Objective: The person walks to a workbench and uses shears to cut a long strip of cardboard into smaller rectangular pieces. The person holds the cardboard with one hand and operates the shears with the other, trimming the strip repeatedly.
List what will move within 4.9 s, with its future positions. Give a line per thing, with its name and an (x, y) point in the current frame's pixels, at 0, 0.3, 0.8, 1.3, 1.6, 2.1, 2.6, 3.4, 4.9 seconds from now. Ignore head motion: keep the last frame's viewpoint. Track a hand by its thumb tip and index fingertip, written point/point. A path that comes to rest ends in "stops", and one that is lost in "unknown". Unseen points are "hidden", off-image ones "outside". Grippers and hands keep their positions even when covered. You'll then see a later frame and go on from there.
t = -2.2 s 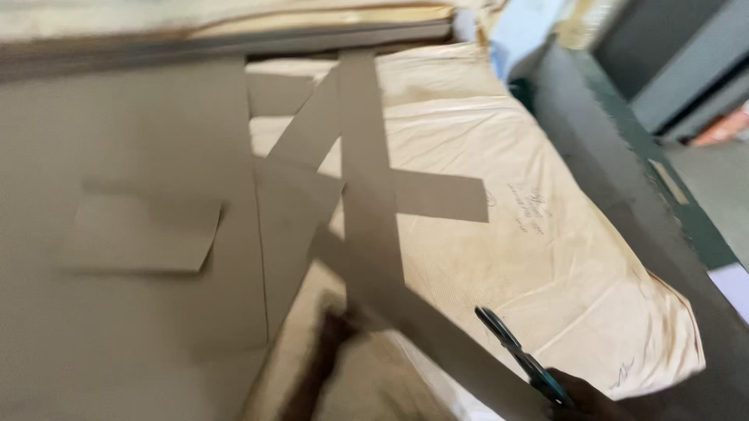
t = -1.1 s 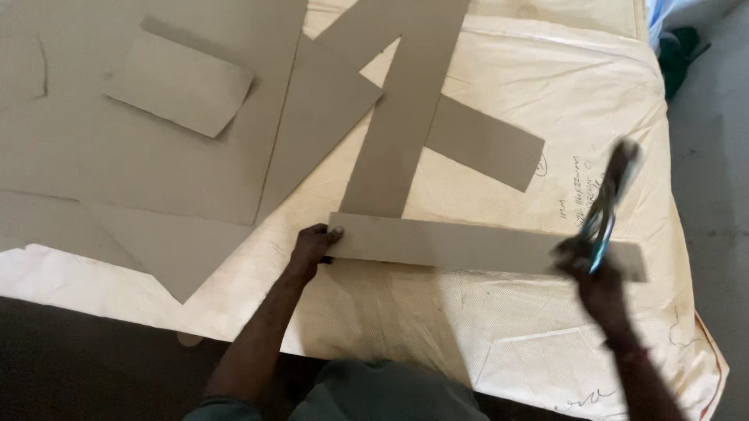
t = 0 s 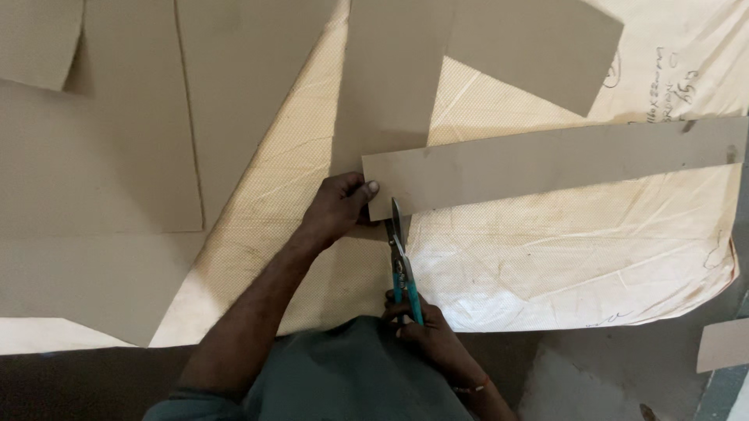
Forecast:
teal-handled shears: (401, 257) (405, 257) (408, 250) (412, 242) (418, 236) (420, 233) (413, 244) (414, 270) (420, 281)
long cardboard strip: (562, 160) (556, 156) (559, 141) (565, 113) (575, 96) (584, 79) (592, 91) (583, 127) (618, 135)
left hand: (379, 182)/(380, 191) (380, 183)/(380, 192) (379, 177)/(381, 181) (381, 163)/(385, 170) (385, 154)/(390, 162) (386, 145)/(392, 152) (382, 137)/(381, 162) (374, 175)/(373, 192) (341, 181)/(324, 199)
right hand: (398, 331)/(384, 320) (408, 337)/(389, 323) (408, 335)/(390, 320) (422, 322)/(400, 312) (430, 321)/(403, 311) (430, 315)/(410, 311) (411, 324)/(405, 312) (416, 353)/(406, 336) (436, 366)/(425, 347)

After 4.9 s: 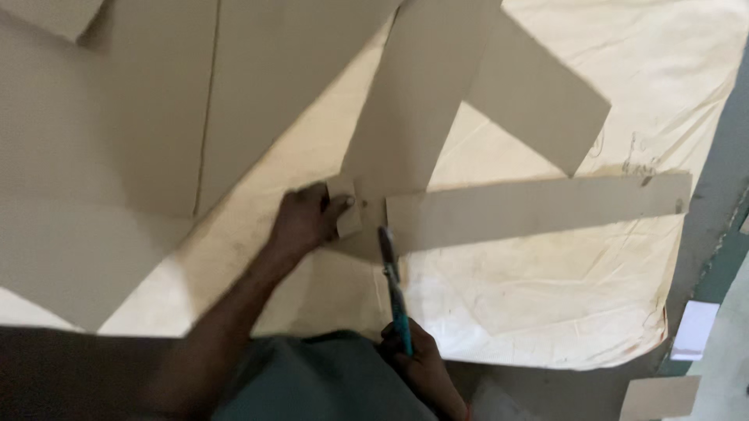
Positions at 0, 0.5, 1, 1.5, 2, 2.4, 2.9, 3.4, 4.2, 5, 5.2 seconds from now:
teal-handled shears: (394, 288) (398, 321) (384, 298) (381, 296) (380, 299) (380, 299) (386, 296) (393, 288) (390, 265) (419, 316) (404, 313)
long cardboard strip: (542, 208) (548, 213) (535, 207) (527, 203) (523, 201) (523, 201) (530, 200) (522, 200) (521, 199) (539, 203) (539, 203)
small cardboard rectangle: (344, 206) (332, 200) (316, 193) stops
left hand: (355, 200)/(337, 211) (388, 269)/(393, 202) (375, 253)/(374, 188) (361, 227)/(351, 223) (364, 223)/(363, 224) (366, 225)/(362, 228) (366, 220)/(363, 226) (369, 218)/(368, 227) (367, 214)/(366, 226) (384, 252)/(383, 186) (378, 244)/(397, 181)
right hand: (395, 354)/(389, 339) (405, 404)/(391, 361) (390, 378)/(373, 341) (385, 377)/(369, 346) (377, 376)/(366, 355) (373, 362)/(370, 353) (384, 366)/(375, 347) (390, 355)/(382, 342) (382, 324)/(376, 314) (414, 389)/(407, 347) (404, 386)/(394, 348)

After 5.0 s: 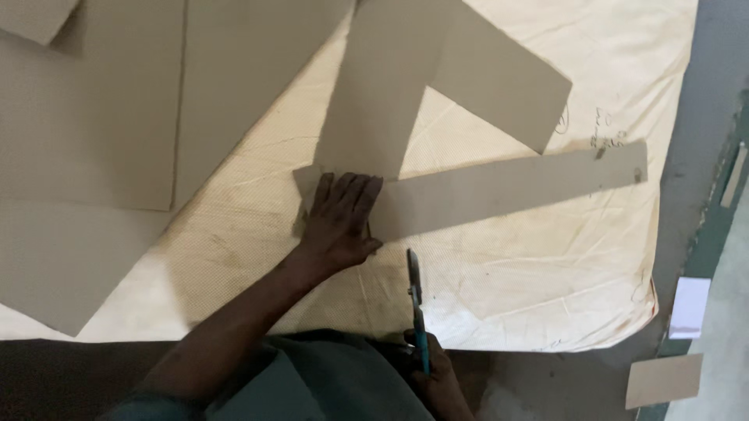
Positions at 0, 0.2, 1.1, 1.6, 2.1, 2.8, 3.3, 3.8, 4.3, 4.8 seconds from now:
teal-handled shears: (417, 309) (402, 307) (383, 284) (372, 281) (371, 287) (374, 292) (376, 293) (376, 280) (369, 271) (385, 302)
long cardboard strip: (515, 186) (516, 186) (500, 185) (496, 187) (492, 185) (491, 197) (485, 198) (487, 195) (487, 184) (499, 185)
small cardboard rectangle: hidden hidden hidden hidden hidden hidden hidden (354, 243) (332, 226) (282, 202)
left hand: (376, 243)/(370, 179) (370, 236)/(382, 174) (359, 210)/(360, 212) (353, 216)/(354, 217) (350, 222)/(355, 220) (347, 209)/(344, 218) (349, 215)/(347, 223) (348, 216)/(348, 225) (322, 204)/(319, 212) (370, 250)/(361, 184)
right hand: (416, 380)/(407, 340) (407, 377)/(395, 341) (387, 356)/(377, 339) (377, 360)/(360, 333) (373, 362)/(367, 357) (377, 365)/(368, 352) (376, 354)/(369, 341) (376, 338)/(368, 326) (374, 334)/(370, 323) (384, 360)/(385, 345)

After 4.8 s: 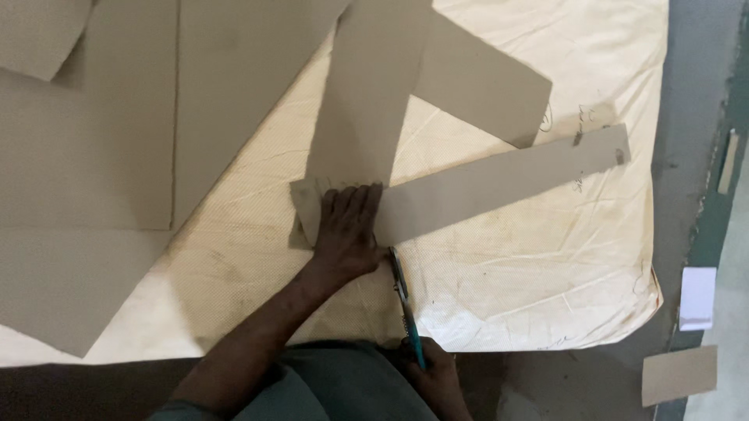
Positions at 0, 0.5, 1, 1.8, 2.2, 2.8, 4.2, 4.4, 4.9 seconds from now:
teal-handled shears: (404, 304) (395, 297) (393, 293) (381, 283) (376, 286) (383, 291) (382, 280) (379, 271) (387, 293)
long cardboard strip: (509, 179) (491, 181) (487, 187) (487, 186) (485, 187) (482, 185) (471, 189) (477, 190) (473, 181)
small cardboard rectangle: hidden hidden hidden hidden hidden hidden (354, 240) (357, 240) (294, 215)
left hand: (388, 251)/(377, 187) (371, 241)/(367, 177) (359, 227)/(333, 197) (362, 227)/(363, 231) (360, 231)/(363, 236) (357, 213)/(360, 225) (350, 213)/(354, 226) (351, 218)/(354, 232) (296, 201)/(277, 205)
right hand: (408, 362)/(407, 347) (397, 359)/(383, 343) (393, 357)/(381, 333) (394, 357)/(381, 354) (389, 355)/(378, 348) (386, 362)/(381, 349) (388, 340)/(384, 331) (389, 334)/(381, 321) (396, 354)/(389, 330)

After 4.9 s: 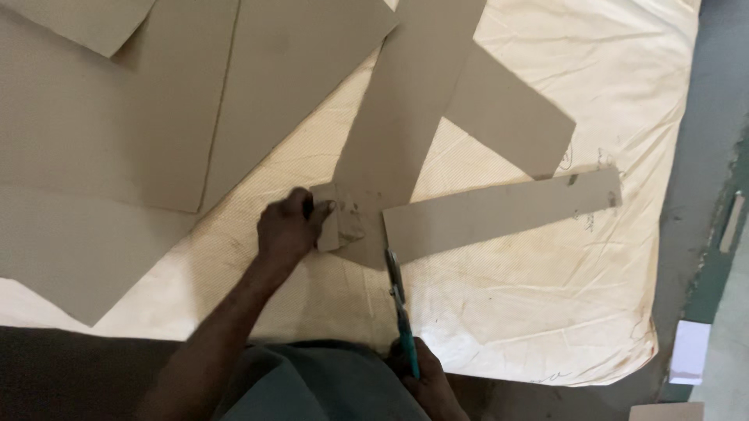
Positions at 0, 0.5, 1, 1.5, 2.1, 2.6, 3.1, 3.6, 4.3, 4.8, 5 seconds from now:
teal-handled shears: (400, 308) (410, 332) (386, 293) (382, 300) (381, 300) (383, 303) (385, 297) (389, 292) (389, 290) (386, 279) (386, 282)
long cardboard strip: (506, 210) (512, 212) (498, 208) (493, 207) (491, 207) (492, 209) (490, 215) (489, 216) (495, 227) (496, 215) (496, 215)
small cardboard rectangle: hidden hidden hidden hidden hidden hidden hidden hidden (378, 245) (378, 261) (325, 216)
left hand: (331, 206)/(310, 206) (391, 259)/(400, 199) (379, 244)/(366, 176) (373, 222)/(370, 226) (371, 225)/(372, 225) (371, 228)/(371, 229) (373, 222)/(370, 234) (376, 219)/(373, 232) (377, 238)/(377, 252) (372, 243)/(371, 257) (333, 217)/(322, 218)
right hand: (403, 370)/(398, 345) (412, 409)/(407, 364) (388, 369)/(374, 337) (389, 380)/(375, 350) (388, 382)/(377, 364) (382, 366)/(377, 355) (387, 369)/(376, 352) (389, 358)/(381, 338) (384, 342)/(381, 327) (382, 324)/(383, 323) (392, 350)/(388, 342)

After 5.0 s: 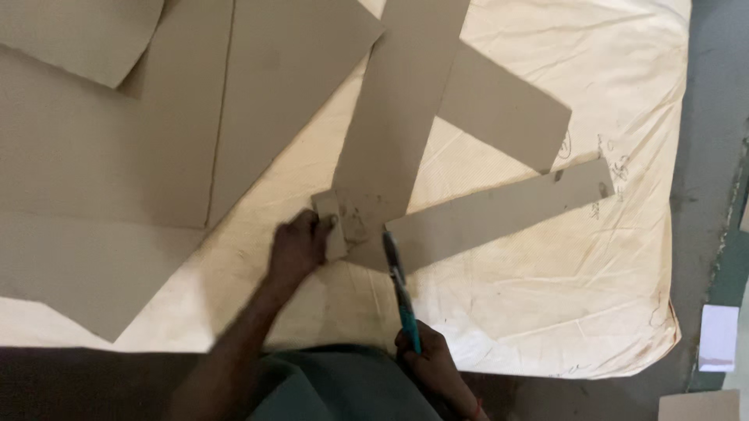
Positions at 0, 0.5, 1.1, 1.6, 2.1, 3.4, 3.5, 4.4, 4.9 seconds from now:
teal-handled shears: (399, 287) (440, 331) (397, 298) (400, 306) stops
long cardboard strip: (503, 210) (510, 210) (490, 204) (494, 200) (485, 207) stops
left hand: (340, 225)/(330, 227) (404, 274)/(395, 213) (373, 247)/(370, 181) (384, 256)/(389, 194) (370, 230)/(355, 208) (374, 237)/(375, 242) (374, 238)/(375, 243) (371, 229)/(373, 236) (371, 226)/(372, 246)
right hand: (410, 355)/(405, 347) (434, 403)/(428, 367) (407, 374)/(392, 342) (412, 381)/(397, 347) (410, 381)/(398, 361) (401, 386)/(386, 369) (401, 385)/(387, 370) (404, 389)/(389, 370) (401, 371)/(400, 367)

